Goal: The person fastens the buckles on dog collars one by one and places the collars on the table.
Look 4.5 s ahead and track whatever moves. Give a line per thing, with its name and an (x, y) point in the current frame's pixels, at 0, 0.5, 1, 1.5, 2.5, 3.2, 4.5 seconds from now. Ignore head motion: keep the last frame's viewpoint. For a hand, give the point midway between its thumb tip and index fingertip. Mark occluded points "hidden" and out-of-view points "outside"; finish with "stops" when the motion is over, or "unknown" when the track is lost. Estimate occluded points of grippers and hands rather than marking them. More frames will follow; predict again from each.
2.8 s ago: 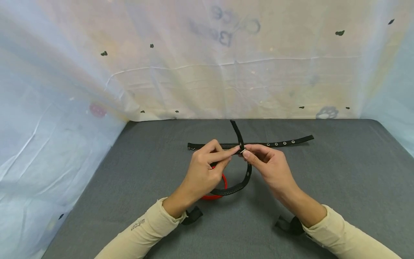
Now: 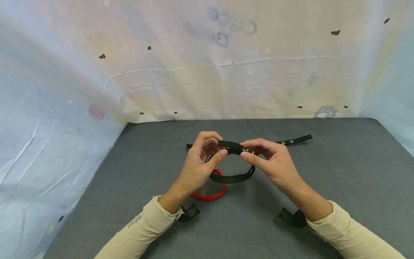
left hand: (222, 147) (228, 155) (231, 157) (232, 158) (233, 161) (233, 161) (223, 148)
right hand: (240, 151) (238, 155) (240, 153) (238, 156) (242, 161) (242, 162) (239, 153)

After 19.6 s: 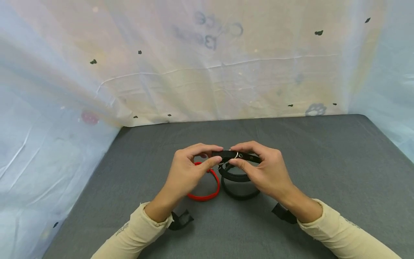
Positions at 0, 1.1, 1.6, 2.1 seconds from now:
black dog collar with silver eyelets: (239, 166) (240, 164) (242, 161) (244, 158)
left hand: (219, 155) (214, 151) (208, 146) (209, 143)
right hand: (229, 158) (231, 156) (234, 152) (238, 149)

